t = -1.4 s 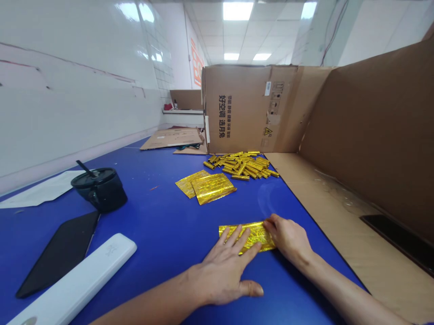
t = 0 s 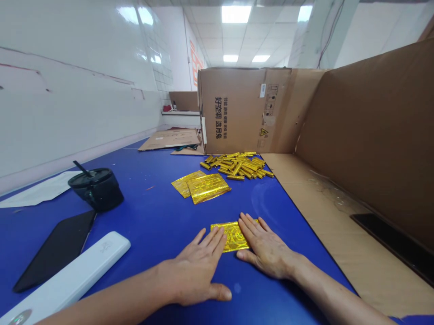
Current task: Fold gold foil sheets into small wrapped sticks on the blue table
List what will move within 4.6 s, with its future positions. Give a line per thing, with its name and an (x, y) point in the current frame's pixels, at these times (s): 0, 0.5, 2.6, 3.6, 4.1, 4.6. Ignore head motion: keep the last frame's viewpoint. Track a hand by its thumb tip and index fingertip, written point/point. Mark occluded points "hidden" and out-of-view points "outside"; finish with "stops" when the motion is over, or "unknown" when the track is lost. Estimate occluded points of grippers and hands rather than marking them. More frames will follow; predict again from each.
left hand: (234, 295)/(228, 236) (269, 282)/(259, 226) (295, 285)/(275, 226) (239, 271)/(241, 230) (238, 270)/(237, 230) (225, 247)/(236, 229)
right hand: (239, 253)/(238, 221) (239, 254)/(237, 220) (245, 259)/(241, 227) (203, 257)/(212, 222) unknown

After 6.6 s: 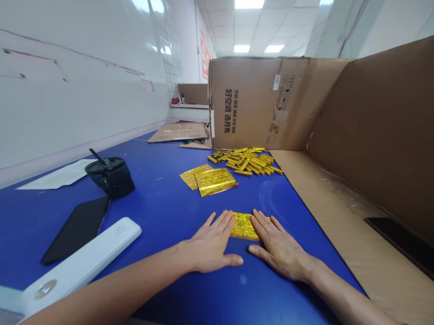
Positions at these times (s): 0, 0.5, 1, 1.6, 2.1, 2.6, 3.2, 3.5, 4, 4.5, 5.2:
gold foil sheet with brown paper backing: (244, 227) (248, 228) (254, 225) (251, 220) (252, 220) (252, 217) (252, 214) (252, 214) (252, 214) (251, 214) (250, 218)
left hand: (243, 263)/(237, 219) (244, 252)/(239, 224) (246, 236)/(242, 224) (226, 237)/(237, 231) (237, 242)/(238, 227) (241, 237)/(245, 237) (246, 227)/(248, 230) (247, 221)/(248, 224) (244, 220)/(245, 221) (249, 232)/(248, 227) (249, 232)/(243, 220)
right hand: (251, 249)/(250, 218) (259, 243)/(251, 218) (266, 218)/(263, 222) (268, 210)/(267, 215) (268, 209)/(268, 214) (269, 209)/(268, 213) (269, 209)/(267, 213) (268, 209)/(266, 214) (268, 209)/(271, 218) (269, 209)/(272, 219) (260, 220)/(266, 232)

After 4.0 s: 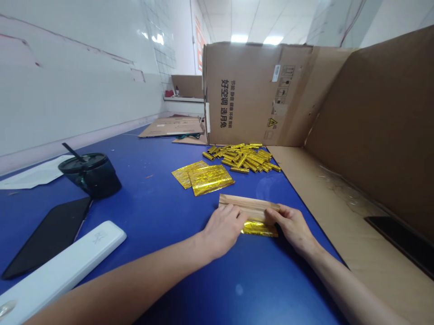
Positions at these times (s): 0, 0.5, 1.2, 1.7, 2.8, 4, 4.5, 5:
gold foil sheet with brown paper backing: (250, 216) (248, 215) (247, 220) (247, 240) (251, 260) (248, 251) (247, 245) (248, 245)
left hand: (241, 222)/(241, 223) (246, 235)/(245, 229) (246, 235)/(240, 221) (233, 246)/(254, 234) (228, 251)/(255, 249) (235, 239)/(233, 237) (236, 228)/(239, 219) (265, 292)/(248, 233)
right hand: (267, 210)/(270, 220) (267, 211)/(271, 221) (258, 222)/(264, 235) (272, 208)/(271, 203) (263, 218)/(262, 208) (263, 224)/(259, 230) (258, 225)/(256, 226) (263, 227)/(262, 231)

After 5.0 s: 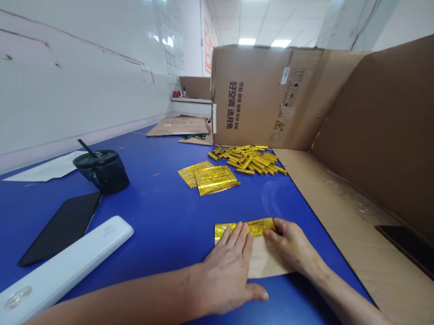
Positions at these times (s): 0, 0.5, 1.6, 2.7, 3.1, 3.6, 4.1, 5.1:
gold foil sheet with brown paper backing: (253, 247) (250, 246) (250, 237) (249, 242) (257, 253) (260, 256) stops
left hand: (271, 296)/(253, 235) (270, 295)/(257, 234) (236, 233)/(240, 241) (243, 259)/(245, 247) (264, 288)/(265, 273) (263, 297)/(261, 279) (265, 297)/(263, 275) (265, 292)/(265, 267)
right hand: (269, 230)/(267, 234) (255, 259)/(249, 227) (266, 239)/(268, 253) (266, 237)/(256, 231) (268, 232)/(257, 223) (268, 232)/(257, 221) (270, 232)/(259, 221) (260, 245)/(249, 225)

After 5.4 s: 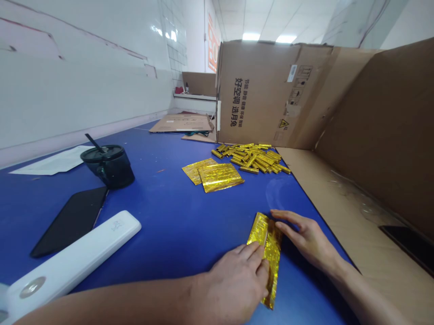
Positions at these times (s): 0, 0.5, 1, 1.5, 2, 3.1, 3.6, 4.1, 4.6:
gold foil sheet with brown paper backing: (264, 252) (264, 252) (263, 250) (262, 251) (263, 253) (262, 258) (258, 235) (255, 234) (257, 239)
left hand: (273, 292)/(270, 264) (272, 291)/(269, 265) (271, 290)/(271, 263) (270, 292)/(271, 268) (266, 287)/(271, 259) outside/(279, 303) (276, 302)/(278, 269) (278, 306)/(281, 270) (277, 300)/(279, 267)
right hand: (276, 224)/(267, 216) (277, 226)/(275, 222) (277, 221)/(275, 225) (266, 249)/(255, 225) (251, 236)/(243, 212) unknown

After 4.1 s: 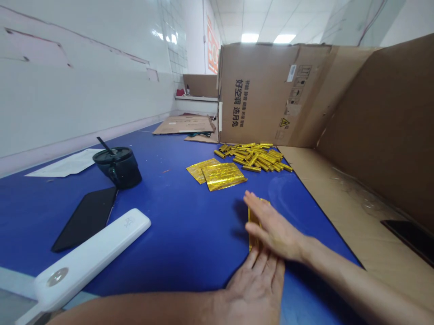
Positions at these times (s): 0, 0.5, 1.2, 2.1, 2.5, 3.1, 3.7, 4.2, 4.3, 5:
left hand: (282, 295)/(284, 262) (281, 289)/(283, 259) (284, 293)/(283, 240) outside/(288, 269) outside/(290, 268) outside/(287, 268) (262, 247)/(272, 245) (263, 269)/(271, 247) stops
right hand: (247, 225)/(244, 198) (241, 225)/(236, 201) (239, 209)/(238, 190) (240, 200)/(241, 184) (248, 234)/(242, 203) (237, 208)/(236, 190) (237, 209)/(235, 190) (264, 213)/(260, 211) (276, 245)/(265, 241) (285, 269)/(267, 250)

